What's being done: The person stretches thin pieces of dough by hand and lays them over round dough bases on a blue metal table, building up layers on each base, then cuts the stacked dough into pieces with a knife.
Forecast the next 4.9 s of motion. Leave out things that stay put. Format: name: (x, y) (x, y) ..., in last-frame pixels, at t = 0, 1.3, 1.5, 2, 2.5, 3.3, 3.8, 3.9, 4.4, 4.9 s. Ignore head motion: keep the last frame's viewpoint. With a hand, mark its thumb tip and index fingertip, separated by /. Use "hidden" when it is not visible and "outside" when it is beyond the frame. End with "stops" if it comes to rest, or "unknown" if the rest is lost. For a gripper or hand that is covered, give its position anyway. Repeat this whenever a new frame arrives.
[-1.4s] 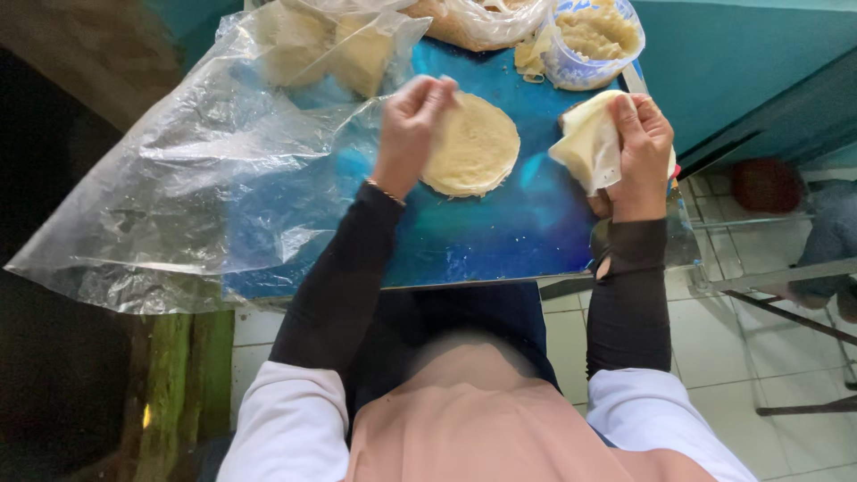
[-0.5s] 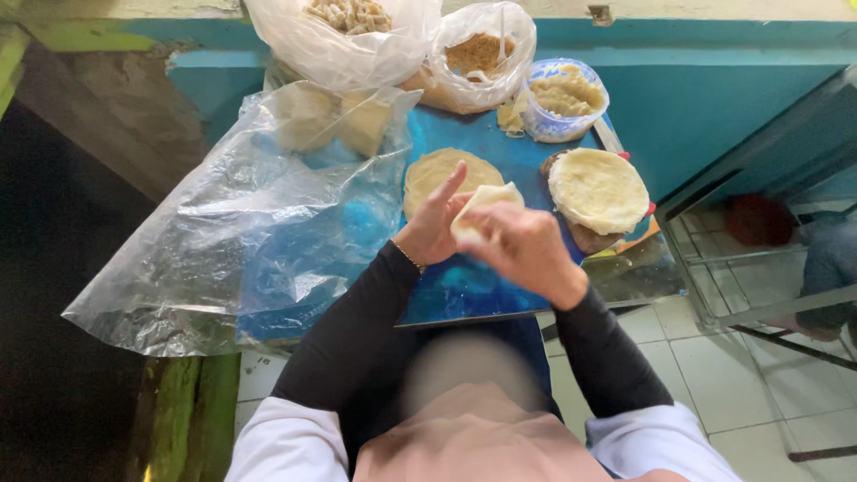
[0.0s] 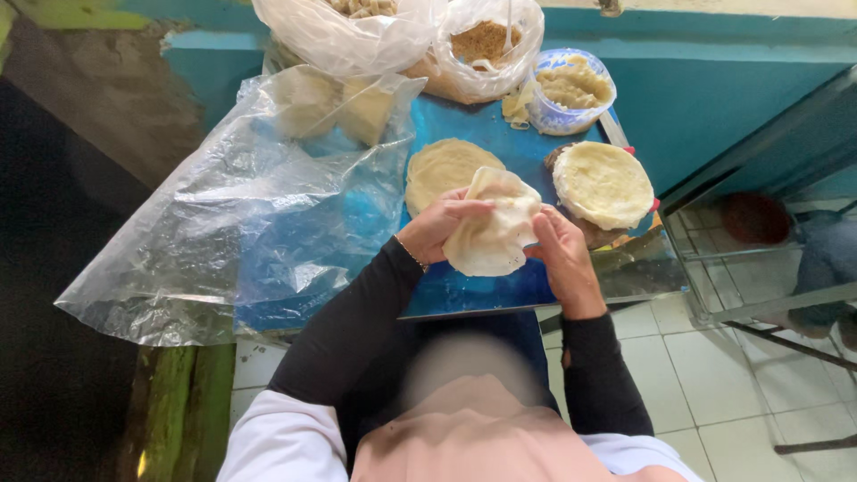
thin round dough sheet: (493, 224) (492, 236) (491, 237) (489, 237) (488, 235) (504, 212) (507, 210) (508, 211) (488, 217) (484, 211)
left hand: (490, 203)/(509, 193) (502, 214)/(510, 199) (504, 214)/(509, 196) (509, 213)/(507, 196) (500, 205)/(500, 185) (505, 209)/(510, 173) (506, 202)/(506, 173) (506, 205)/(506, 177) (505, 197)/(505, 188) (499, 190)/(495, 191)
right hand: (537, 214)/(526, 202) (523, 219)/(526, 206) (517, 218)/(520, 207) (517, 220)/(520, 208) (521, 215)/(524, 203) (525, 193)/(530, 188) (530, 194)/(535, 184) (529, 196)/(535, 185) (513, 201)/(517, 191) (506, 201)/(512, 194)

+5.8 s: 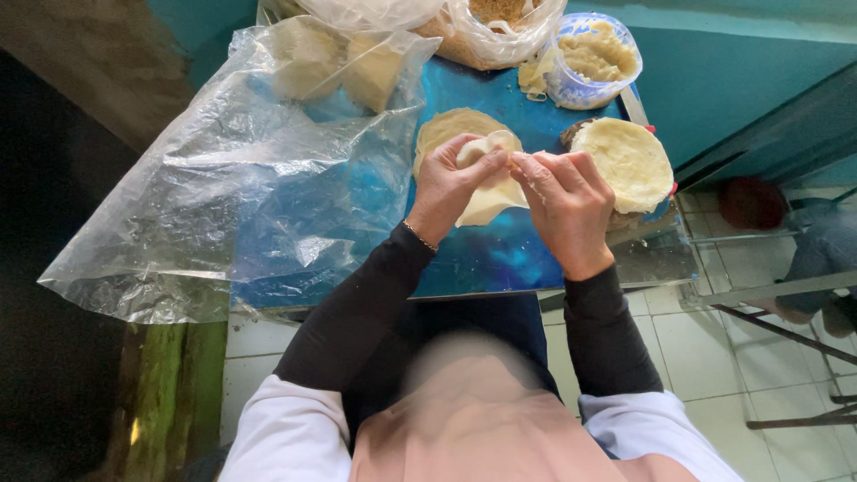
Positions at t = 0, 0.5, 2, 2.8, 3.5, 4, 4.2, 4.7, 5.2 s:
thin round dough sheet: (491, 183) (490, 185) (487, 182) (549, 208) (616, 160) (610, 164) (613, 162) (614, 168) (614, 169)
left hand: (501, 155)/(502, 148) (500, 162)/(501, 153) (504, 159)/(499, 139) (539, 180)/(545, 174) (591, 129)/(588, 125) (578, 150)/(574, 126) (583, 140)/(580, 120) (595, 154)/(586, 138) (594, 149)/(586, 135)
right hand: (515, 172)/(516, 156) (517, 168)/(520, 160) (553, 72)/(550, 54) (575, 181)/(581, 171) (646, 121)/(649, 122) (639, 130)/(649, 124) (644, 130)/(654, 118) (638, 148)/(654, 136) (618, 200)/(622, 190)

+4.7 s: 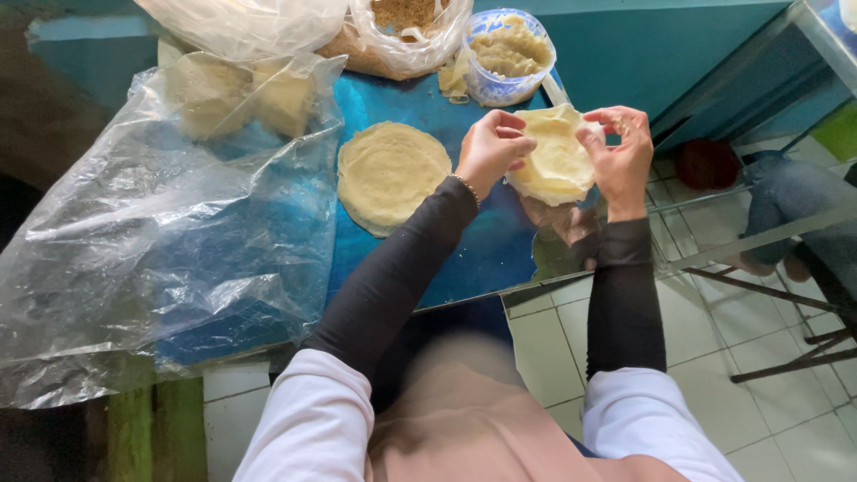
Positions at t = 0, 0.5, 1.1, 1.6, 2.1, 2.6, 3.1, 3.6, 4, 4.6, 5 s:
thin round dough sheet: (392, 175) (392, 175) (392, 175) (392, 175) (400, 164) (416, 177) (447, 172) (440, 178) (430, 174) (462, 154) (456, 147)
left hand: (534, 143)/(524, 127) (533, 137)/(525, 124) (511, 166)/(511, 145) (512, 169)/(511, 149) (433, 233)/(424, 188) (425, 176)/(424, 171) (434, 188)/(431, 156) (435, 174)/(432, 149) (411, 154)/(422, 152) (413, 161)/(417, 160) (414, 147)/(436, 152)
right hand: (576, 131)/(589, 116) (561, 185)/(563, 175) (559, 196)/(564, 182) (560, 203)/(563, 192) (464, 181)/(460, 166) (443, 192)/(434, 172) (451, 147)/(440, 148) (457, 152)/(450, 142) (469, 142)/(462, 137) (492, 112)/(484, 110) (455, 146)/(449, 139)

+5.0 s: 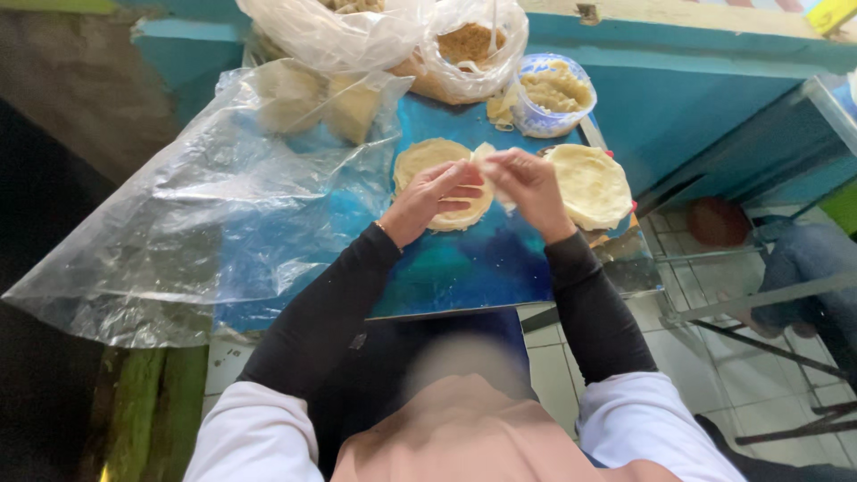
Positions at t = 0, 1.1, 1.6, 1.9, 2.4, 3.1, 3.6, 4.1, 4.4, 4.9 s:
thin round dough sheet: (493, 174) (470, 212) (462, 213) (463, 212) (478, 206) stops
left hand: (457, 169)/(476, 175) (459, 179)/(458, 178) (462, 181)/(454, 180) (457, 176)/(454, 186) (450, 184)/(452, 185) (458, 184)/(451, 186) (456, 185)/(453, 188) (455, 181)/(447, 184) (453, 177)/(455, 184) (453, 188)/(450, 189)
right hand: (494, 172)/(489, 165) (486, 183)/(481, 187) (468, 209)/(470, 174) (477, 190)/(473, 192) (499, 167)/(491, 176) (492, 172)/(486, 180) (489, 176)/(484, 185) (492, 173)/(486, 185) stops

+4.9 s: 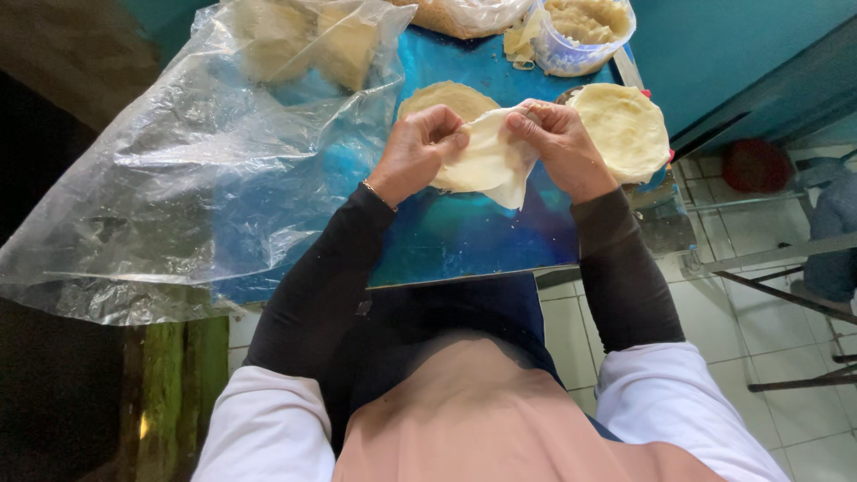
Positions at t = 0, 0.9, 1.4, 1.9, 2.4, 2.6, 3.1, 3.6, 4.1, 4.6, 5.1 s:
thin round dough sheet: (489, 157) (495, 151) (491, 156) (510, 157) (658, 134) (639, 127) (628, 136) stops
thin round dough sheet: (447, 102) (447, 102) (447, 102) (447, 102) (447, 102) (447, 102) (447, 102) (447, 102) (447, 102) (458, 130) (457, 131)
left hand: (466, 137)/(463, 138) (467, 128)/(471, 130) (470, 124)/(461, 127) (480, 137)/(480, 132) (623, 98)/(621, 91) (611, 84)/(607, 78) (568, 115)/(567, 85) (583, 162)/(588, 155) (483, 150)/(481, 134) (454, 177)/(454, 171) (466, 168)/(461, 164)
right hand: (514, 117)/(505, 130) (516, 117)/(511, 128) (510, 123)/(504, 135) (522, 127)/(520, 127) (676, 99)/(680, 99) (651, 86)/(647, 92) (638, 123)/(659, 93) (638, 137)/(656, 116) (611, 138)/(618, 124) (490, 175)/(488, 164) (482, 160)/(485, 152)

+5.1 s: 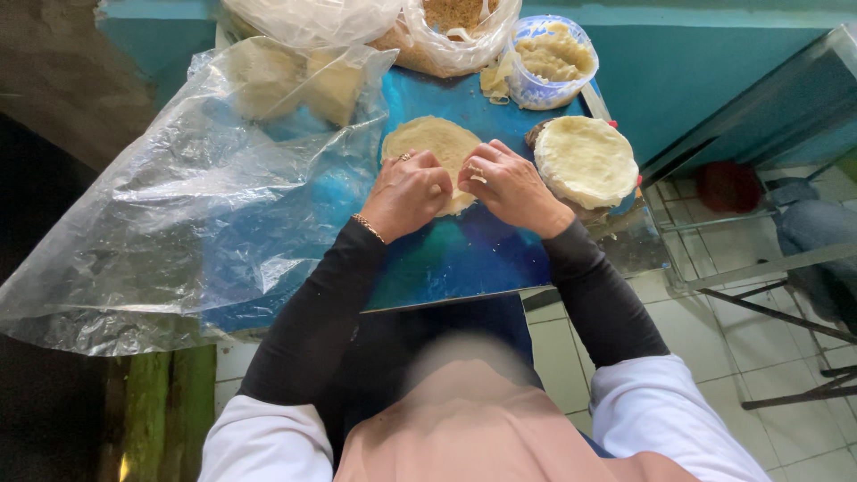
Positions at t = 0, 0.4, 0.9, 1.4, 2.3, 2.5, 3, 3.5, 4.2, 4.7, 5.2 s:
thin round dough sheet: (434, 163) (434, 164) (437, 160) (436, 149) (428, 131) (433, 136) (462, 102) (536, 120) (599, 156) (590, 159) (591, 162)
left hand: (448, 196)/(443, 193) (449, 185)/(442, 177) (441, 164)/(436, 161) (423, 153)/(415, 149) (414, 139)/(411, 128) (408, 159)/(394, 127) (410, 160)/(395, 128) (498, 147)/(481, 103) (562, 133)/(563, 131) (545, 142)/(544, 132) (547, 167)/(544, 136)
right hand: (463, 188)/(466, 181) (462, 184)/(466, 175) (450, 187)/(455, 159) (441, 157)/(446, 138) (422, 137)/(433, 123) (427, 121)/(440, 105) (462, 68)/(477, 46) (543, 80)/(544, 83) (606, 113)/(611, 116) (589, 124)/(596, 121) (609, 155)/(622, 135)

